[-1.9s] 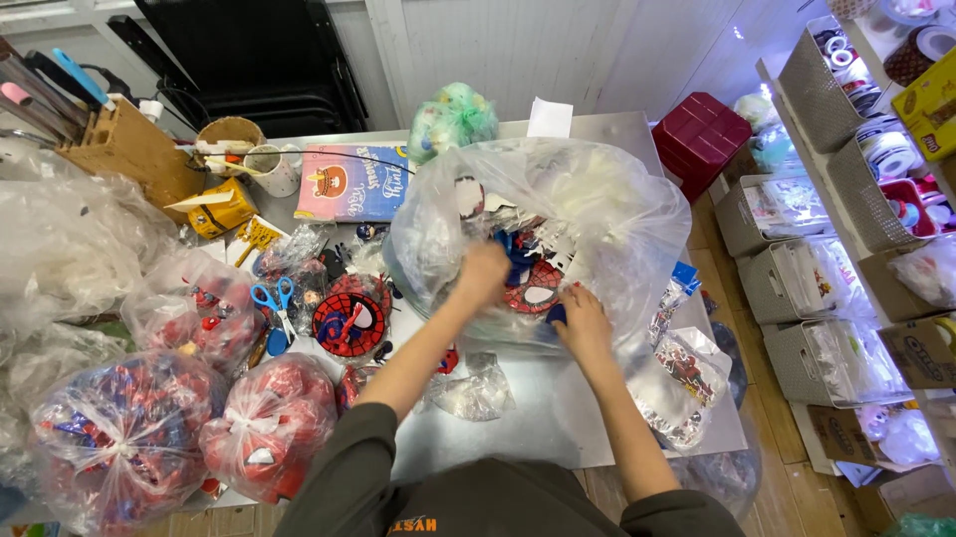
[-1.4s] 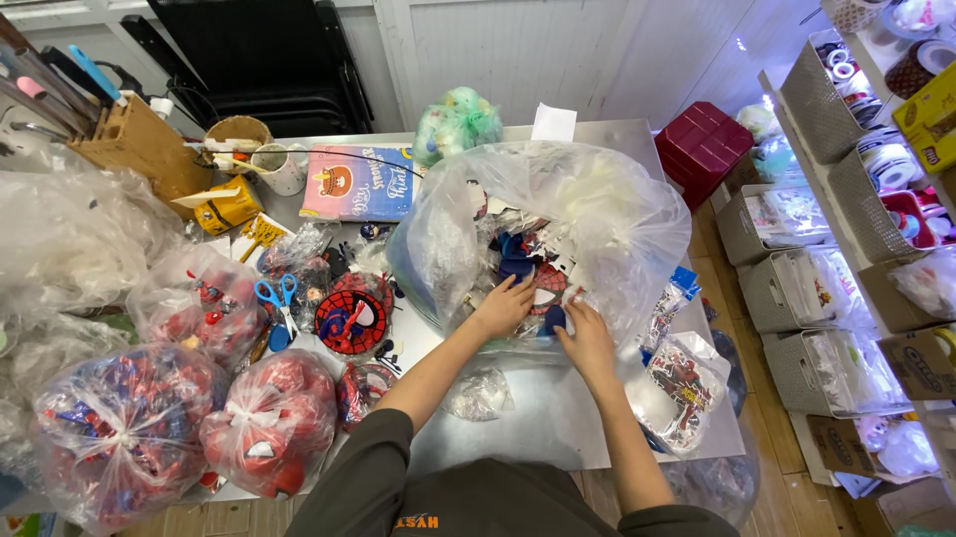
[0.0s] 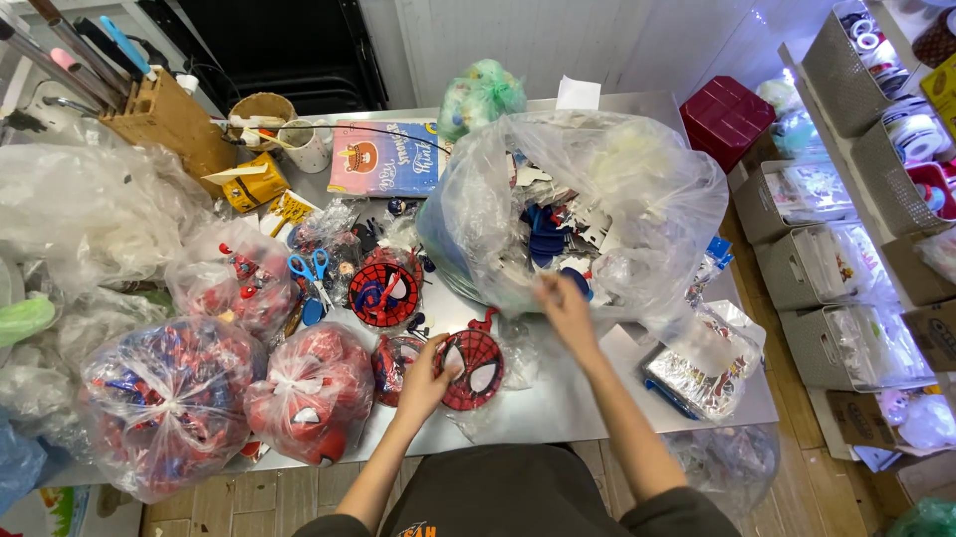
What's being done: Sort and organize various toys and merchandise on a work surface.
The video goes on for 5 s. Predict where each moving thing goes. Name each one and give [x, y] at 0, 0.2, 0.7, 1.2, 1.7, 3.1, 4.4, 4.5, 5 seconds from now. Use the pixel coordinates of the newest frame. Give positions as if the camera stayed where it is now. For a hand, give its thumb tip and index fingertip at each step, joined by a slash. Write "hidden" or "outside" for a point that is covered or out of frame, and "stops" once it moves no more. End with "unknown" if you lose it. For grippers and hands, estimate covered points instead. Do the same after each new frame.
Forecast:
red and blue Spider-Man figure: hidden hidden hidden [566, 207] [552, 210] [515, 314] [471, 313] stops
left hand: [461, 370]/[446, 337] [466, 354]/[447, 317] [507, 267]/[507, 246] [493, 273]/[485, 241] [493, 275]/[487, 247] [488, 294]/[519, 304] [454, 322]/[456, 301] [456, 319]/[458, 300] [462, 311]/[464, 286]
right hand: [536, 293]/[541, 278] [561, 255]/[568, 239] [569, 206]/[576, 201] [589, 179]/[592, 166] [539, 205]/[560, 189] [545, 308]/[530, 284] [602, 256]/[613, 256] [604, 248]/[606, 243] [593, 257]/[585, 246]

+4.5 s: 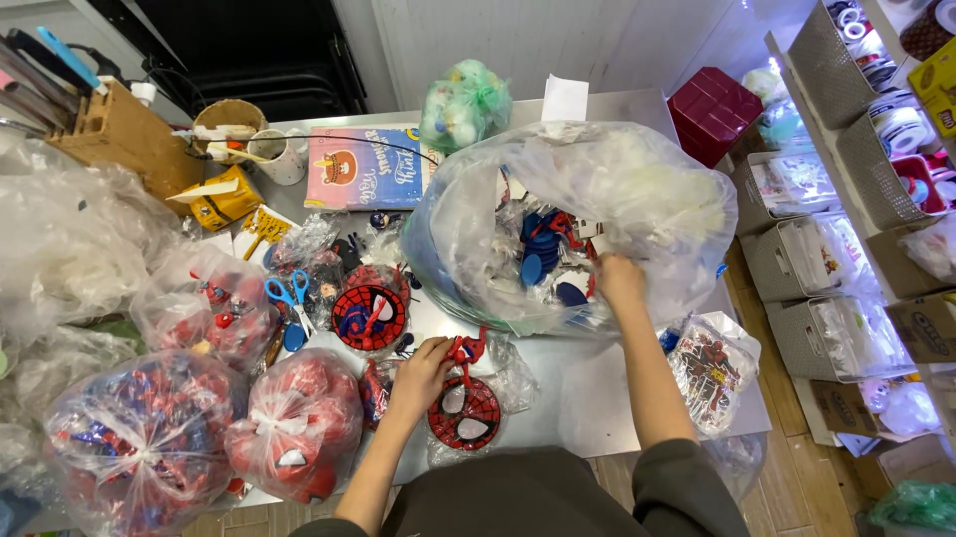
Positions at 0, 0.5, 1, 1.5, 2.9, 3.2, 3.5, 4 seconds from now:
red and blue Spider-Man figure: [466, 352] [468, 350] [481, 366] [506, 377] [495, 413] [495, 419] [501, 422] [505, 419]
small red toy arm: [590, 283] [580, 274] [590, 297] [563, 369] [529, 400] stops
left hand: [450, 361]/[452, 340] [457, 356]/[457, 328] [465, 371]/[481, 334] [499, 381]/[507, 346] [488, 414]/[491, 378] [494, 414]/[499, 388] [495, 419]/[502, 395] [488, 414]/[499, 394]
right hand: [600, 268]/[601, 263] [590, 282]/[581, 270] [585, 304]/[596, 276] [566, 376]/[553, 365] [541, 405]/[538, 394] [527, 411]/[536, 402] [533, 409]/[539, 404] [532, 402]/[539, 393]

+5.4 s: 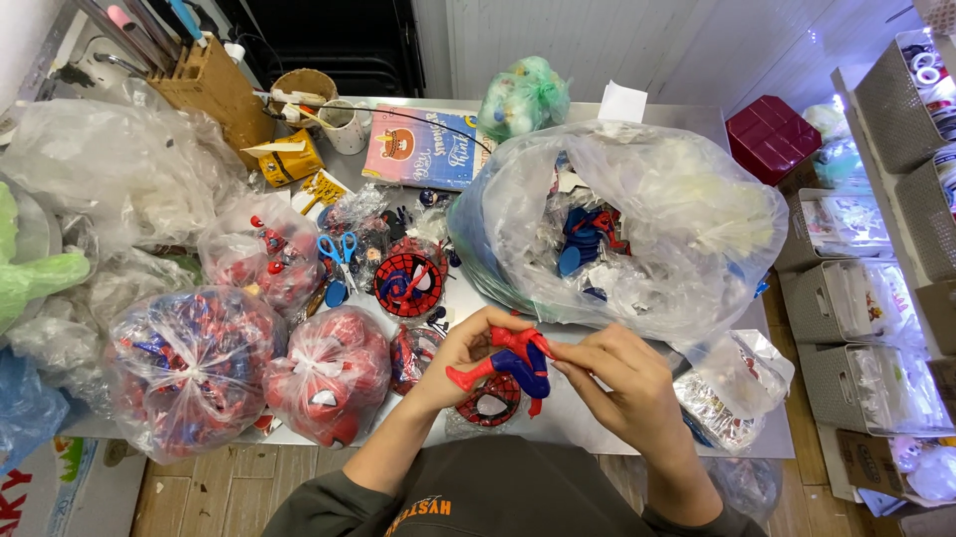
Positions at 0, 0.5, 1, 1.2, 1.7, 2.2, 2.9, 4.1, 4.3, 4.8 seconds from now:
red and blue Spider-Man figure: [517, 359] [528, 355] [527, 349] [522, 345] [528, 350] [514, 336] [524, 342] [524, 344] [525, 340] [552, 351]
small red toy arm: [548, 351] [576, 339] [568, 340] [563, 340] [555, 343] [543, 324] [581, 353] [572, 355] [564, 343] [572, 352]
left hand: [517, 359]/[527, 328] [522, 359]/[509, 308] [518, 355]/[527, 318] [508, 346]/[528, 311] [515, 335]/[543, 317] [524, 324]/[536, 312] [519, 317]/[542, 311] [528, 330]/[541, 315] [524, 334]/[540, 304] [527, 358]/[538, 336]
right hand: [558, 363]/[556, 344] [562, 352]/[577, 328] [550, 351]/[555, 328] [551, 350]/[545, 326] [568, 338]/[543, 331] [555, 334]/[552, 326] [553, 351]/[560, 332] [536, 352]/[549, 336] [541, 360]/[551, 323] [556, 364]/[555, 320]

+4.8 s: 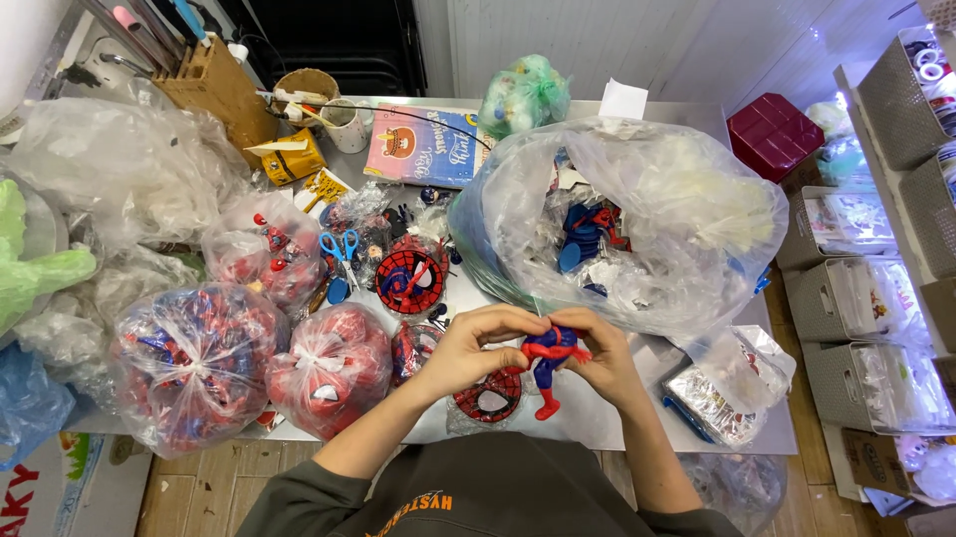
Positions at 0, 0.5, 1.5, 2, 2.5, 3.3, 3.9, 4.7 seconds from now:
red and blue Spider-Man figure: [551, 351] [552, 376] [540, 319] [503, 310] [479, 324] [468, 318] [453, 306] [468, 325]
small red toy arm: [572, 352] [557, 423] [579, 322] [542, 320] hidden hidden hidden hidden
left hand: [526, 358]/[537, 335] [529, 394]/[533, 381] [518, 345]/[518, 292] [489, 311]/[490, 286] [463, 320]/[461, 308] [466, 322]/[454, 291] [473, 324]/[439, 281] [493, 355]/[492, 298]
right hand: [556, 364]/[555, 320] [556, 386]/[563, 357] [543, 335]/[540, 307] [540, 337]/[546, 313] [597, 348]/[596, 337] [526, 351]/[524, 341] [470, 332]/[481, 318] [505, 330]/[509, 314]

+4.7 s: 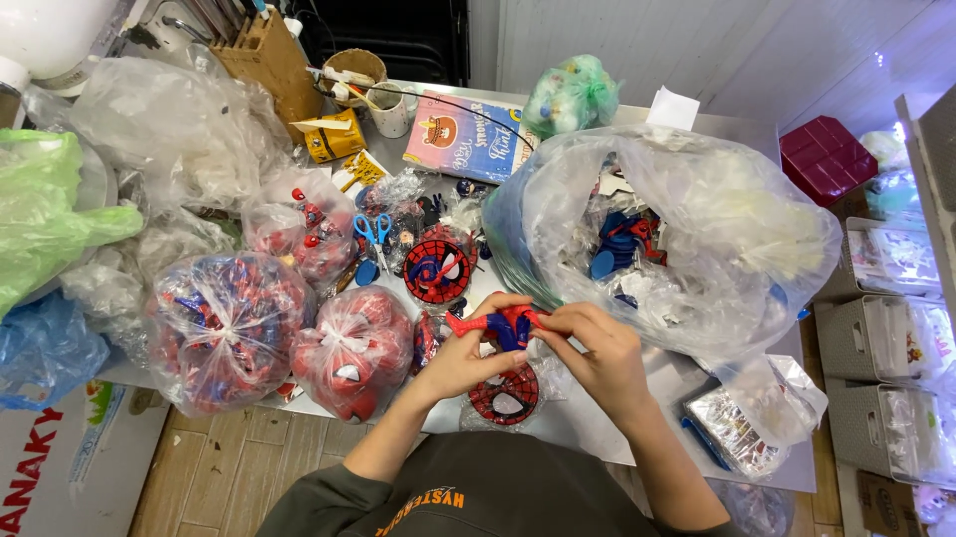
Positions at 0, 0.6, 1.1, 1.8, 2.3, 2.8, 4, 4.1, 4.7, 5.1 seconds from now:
red and blue Spider-Man figure: [506, 327] [511, 320] [506, 313] [486, 324] [494, 309] stops
left hand: [524, 358]/[529, 301] [537, 352]/[529, 287] [525, 335]/[521, 281] [492, 338]/[490, 302] [502, 326]/[495, 297] [514, 316]/[509, 293] [581, 264]/[594, 238] [582, 223]/[602, 194] [533, 179]/[559, 151] [535, 156]/[533, 127]
right hand: [539, 335]/[546, 319] [532, 318]/[546, 312] [535, 328]/[530, 298] [493, 335]/[492, 315] [616, 243]/[641, 210] [624, 232]/[640, 221] [617, 262]/[631, 233] [666, 250]/[678, 222] [780, 183]/[761, 148] [668, 180]/[671, 180]

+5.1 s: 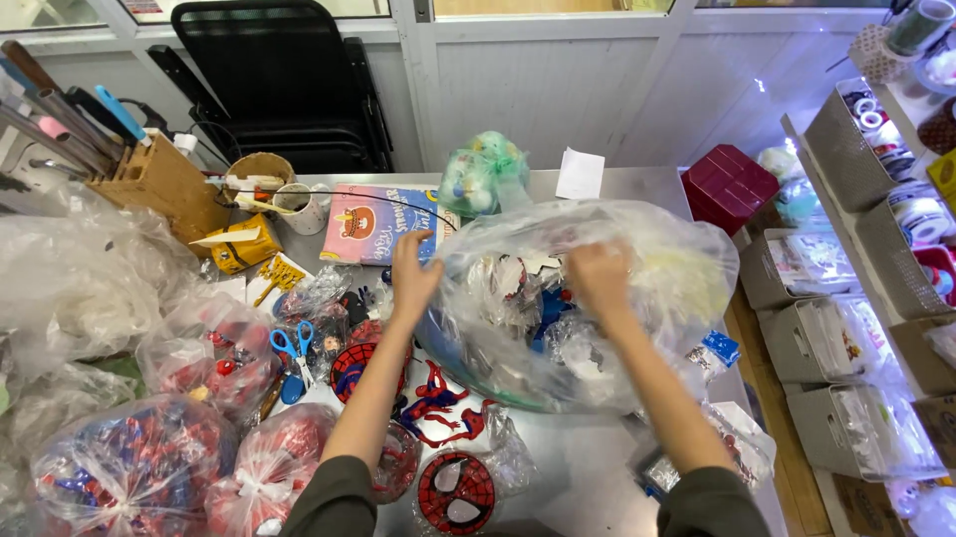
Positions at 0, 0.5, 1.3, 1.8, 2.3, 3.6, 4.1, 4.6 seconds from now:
small clear plastic wrapper: hidden [565, 279] [624, 384] [512, 402] [492, 408] [344, 315] stops
round Spider-Man topper with white back: hidden hidden [626, 397] [504, 429] [472, 441] hidden [480, 452] [577, 471]
black building cutout with white back: hidden hidden hidden hidden hidden hidden [477, 479] [572, 509]
left hand: [435, 261]/[427, 234] [434, 410]/[430, 387] [391, 385]/[389, 365] [484, 423]/[489, 393] [464, 423]/[459, 414] [209, 466]/[206, 453] [457, 508]/[472, 494] outside/[567, 531]
right hand: [573, 262]/[575, 261] [548, 310]/[545, 290] [673, 447]/[691, 441] [563, 460]/[562, 423] [601, 440]/[584, 408] [394, 349]/[404, 327] [508, 461]/[499, 433] [608, 476]/[592, 458]

